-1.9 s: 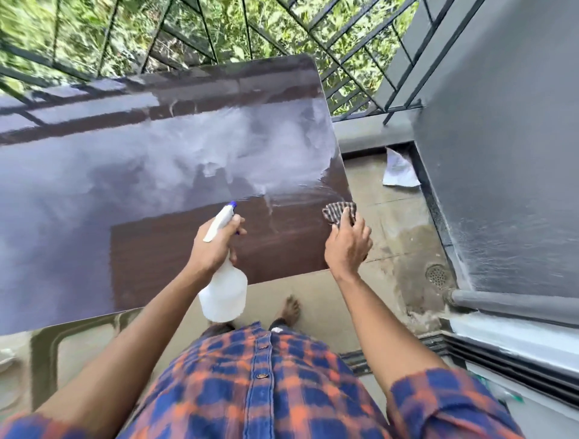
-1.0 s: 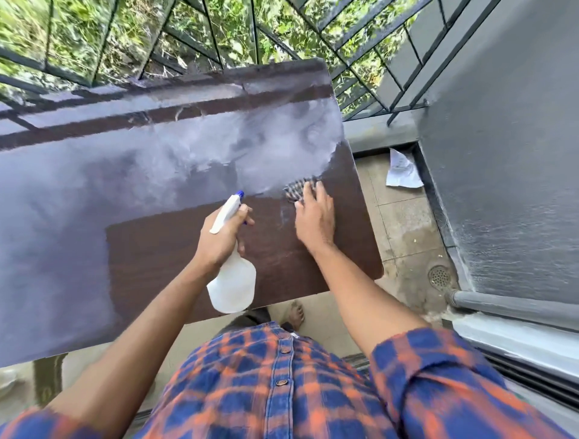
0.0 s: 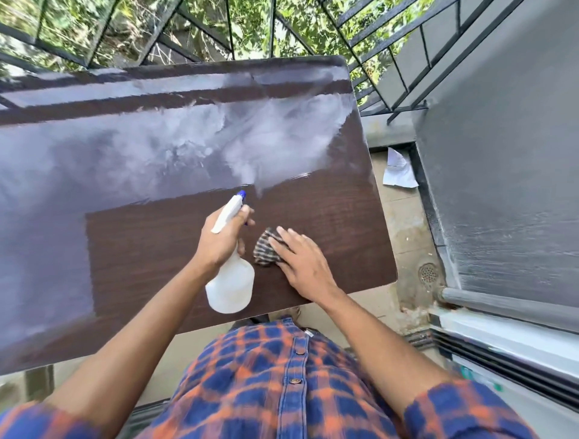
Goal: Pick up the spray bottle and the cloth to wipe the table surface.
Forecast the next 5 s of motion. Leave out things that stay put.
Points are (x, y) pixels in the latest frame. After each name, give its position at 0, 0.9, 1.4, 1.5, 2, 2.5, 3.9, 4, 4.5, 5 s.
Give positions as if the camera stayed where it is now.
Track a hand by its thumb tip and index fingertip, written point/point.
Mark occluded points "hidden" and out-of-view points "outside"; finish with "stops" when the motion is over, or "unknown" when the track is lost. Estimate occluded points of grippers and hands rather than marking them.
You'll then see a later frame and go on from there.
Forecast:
white spray bottle with blue nozzle: (230, 267) (232, 297) (243, 305) (246, 307) (266, 315) (259, 325) (211, 239) (210, 232) (196, 206) (198, 187)
checkered cloth: (269, 247) (277, 251) (298, 238) (319, 238) (391, 241) (344, 255) (259, 190) (312, 163) (240, 169) (362, 122)
left hand: (246, 207)/(251, 215) (239, 233)/(247, 240) (251, 241)/(258, 246) (254, 242)/(260, 249) (281, 253)/(284, 257) (272, 260)/(273, 268) (215, 175)/(220, 184) (213, 168)/(218, 177) (194, 138)/(205, 152) (193, 121)/(204, 134)
right hand: (283, 263)/(274, 240) (289, 249)/(290, 242) (274, 264)/(272, 239) (297, 258)/(296, 233) (393, 260)/(393, 235) (344, 274)/(331, 254) (262, 212)/(243, 199) (308, 181)/(296, 162) (246, 188)/(229, 174) (365, 139)/(363, 119)

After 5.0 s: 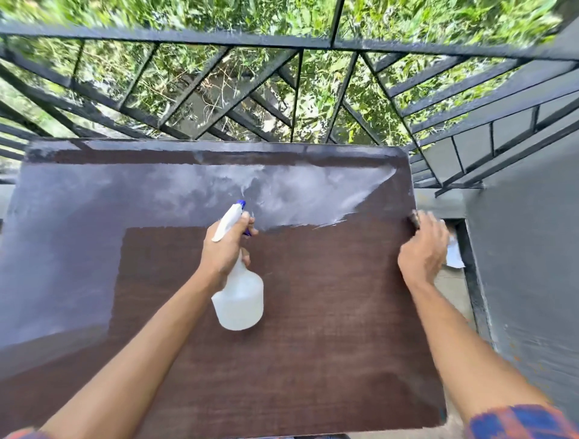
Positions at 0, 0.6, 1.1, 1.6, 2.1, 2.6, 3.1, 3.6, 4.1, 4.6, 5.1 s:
white spray bottle with blue nozzle: (237, 281) (261, 257) (279, 238) (266, 239) (211, 246) (185, 256) (182, 279) (190, 297) (204, 310) (257, 287) (312, 272)
checkered cloth: (420, 223) (392, 175) (314, 178) (398, 154) (244, 147) (250, 171) (253, 182) (366, 199) (250, 239) (378, 198) (400, 172)
left hand: (245, 213)/(254, 224) (264, 191)/(272, 203) (285, 174)/(292, 185) (267, 175)/(277, 185) (202, 182)/(213, 189) (175, 190)/(187, 196) (179, 208)/(191, 213) (191, 221)/(203, 229) (202, 232)/(215, 240) (270, 214)/(275, 224) (335, 208)/(330, 217)
right hand: (422, 241)/(421, 218) (398, 187)/(390, 166) (314, 196)/(297, 185) (393, 164)/(393, 142) (227, 162)/(225, 133) (251, 190)/(243, 168) (239, 195)/(245, 172) (352, 213)/(365, 194) (242, 267)/(235, 239) (363, 212)/(375, 192) (393, 181)/(402, 162)

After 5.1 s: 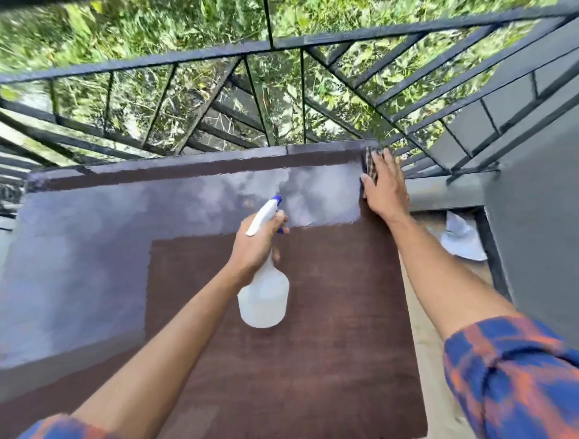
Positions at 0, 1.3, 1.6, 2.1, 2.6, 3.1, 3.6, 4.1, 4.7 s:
white spray bottle with blue nozzle: (263, 280) outside outside outside outside outside (164, 385) (161, 370) (143, 345)
checkered cloth: (373, 166) (308, 386) (154, 384) (275, 350) (252, 406) (261, 371) (405, 347) (224, 280) (355, 252)
left hand: (280, 213)/(284, 221) (143, 371)/(156, 375) (75, 388)/(89, 391) (70, 393)/(80, 399) (72, 388)/(86, 391) (138, 370)/(151, 374) (176, 312)/(188, 317) (160, 297)/(170, 302) (138, 276)/(151, 281)
right hand: (365, 177)/(376, 155) (275, 397)/(302, 377) (151, 426)/(147, 386) (247, 361)/(276, 339) (245, 437)/(246, 404) (255, 403)/(261, 370) (381, 354)/(410, 339) (211, 314)/(213, 277) (323, 258)/(354, 244)

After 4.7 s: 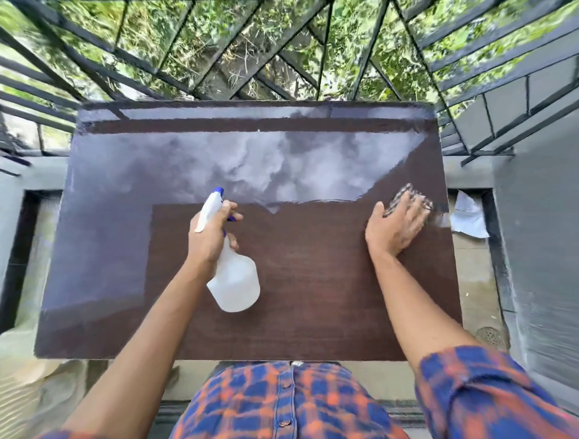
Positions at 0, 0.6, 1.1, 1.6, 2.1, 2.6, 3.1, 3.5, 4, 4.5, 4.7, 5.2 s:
white spray bottle with blue nozzle: (231, 265) (186, 236) (165, 222) (157, 189) (182, 171) (264, 183) (259, 199) (142, 197) (34, 207) (56, 237) (57, 267) (52, 377)
checkered cloth: (409, 203) (325, 189) (210, 186) (271, 148) (279, 99) (433, 124) (388, 151) (254, 126) (87, 124) (233, 135) (238, 166) (136, 312)
left hand: (227, 203)/(237, 209) (189, 175)/(199, 181) (171, 163)/(182, 171) (156, 130)/(167, 137) (179, 111)/(191, 121) (272, 121)/(279, 131) (268, 136)/(278, 144) (138, 133)/(150, 138) (10, 149)/(24, 151) (41, 177)/(56, 181) (45, 203)/(59, 206) (20, 312)/(41, 310)
right hand: (378, 207)/(407, 197) (310, 204)/(324, 183) (203, 210)/(203, 186) (255, 163)/(268, 145) (272, 111)/(277, 94) (422, 143)/(433, 128) (370, 169)/(386, 148) (241, 148)/(250, 122) (91, 147)/(78, 124) (226, 152)/(235, 132) (224, 187)/(237, 169) (163, 323)/(137, 317)

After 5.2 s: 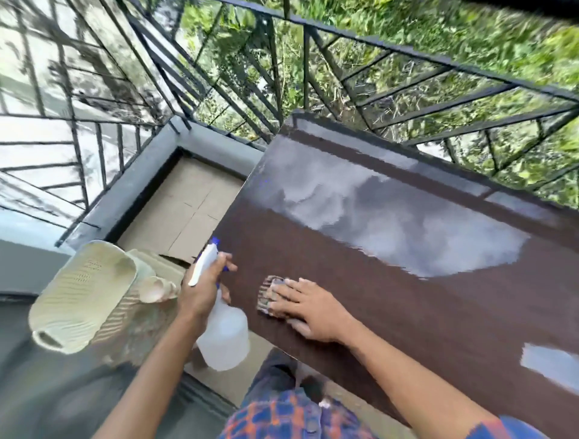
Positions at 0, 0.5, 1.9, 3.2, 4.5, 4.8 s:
white spray bottle with blue nozzle: (221, 321) (213, 366) (156, 327) (366, 384) (317, 352) (324, 360)
checkered cloth: (274, 296) (301, 273) (253, 320) (482, 421) (529, 407) (510, 417)
left hand: (222, 254)/(231, 259) (202, 299)/(213, 303) (154, 269)/(159, 272) (423, 348)/(416, 354) (356, 302)/(357, 309) (365, 312)/(364, 318)
right hand: (293, 318)/(274, 301) (299, 301)/(295, 277) (266, 342)/(247, 328) outside/(483, 423) (503, 422)/(527, 406) (476, 428)/(500, 416)

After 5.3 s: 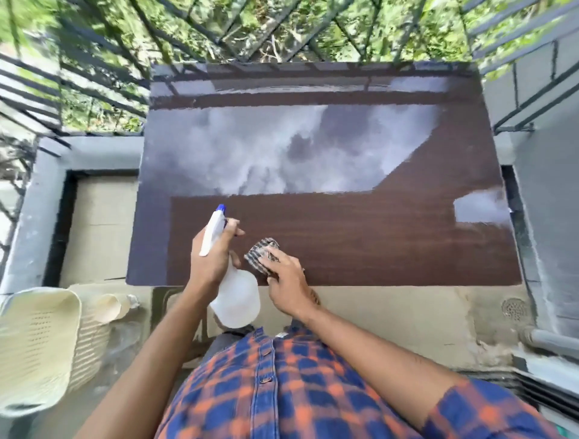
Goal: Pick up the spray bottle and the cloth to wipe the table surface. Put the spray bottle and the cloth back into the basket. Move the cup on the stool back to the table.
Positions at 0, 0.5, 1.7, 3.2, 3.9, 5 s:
white spray bottle with blue nozzle: (233, 281) (57, 376) (45, 366) (42, 368) (42, 368) hidden
checkered cloth: (263, 256) (156, 289) (73, 329) (74, 326) (74, 326) hidden
cream cup: (111, 308) (111, 308) (111, 308) (104, 267) (105, 263) (249, 164)
clear glass mug: (125, 335) (125, 335) (125, 335) (122, 320) (142, 291) (154, 174)
left hand: (234, 219)/(239, 226) outside (38, 372)/outside (121, 324)/(108, 300) (128, 302)/(127, 293) (165, 167)/(147, 160)
right hand: (276, 280)/(262, 259) (123, 299)/(121, 290) (38, 341)/(40, 340) (92, 285)/(97, 257) (96, 278)/(100, 250) (235, 176)/(247, 140)

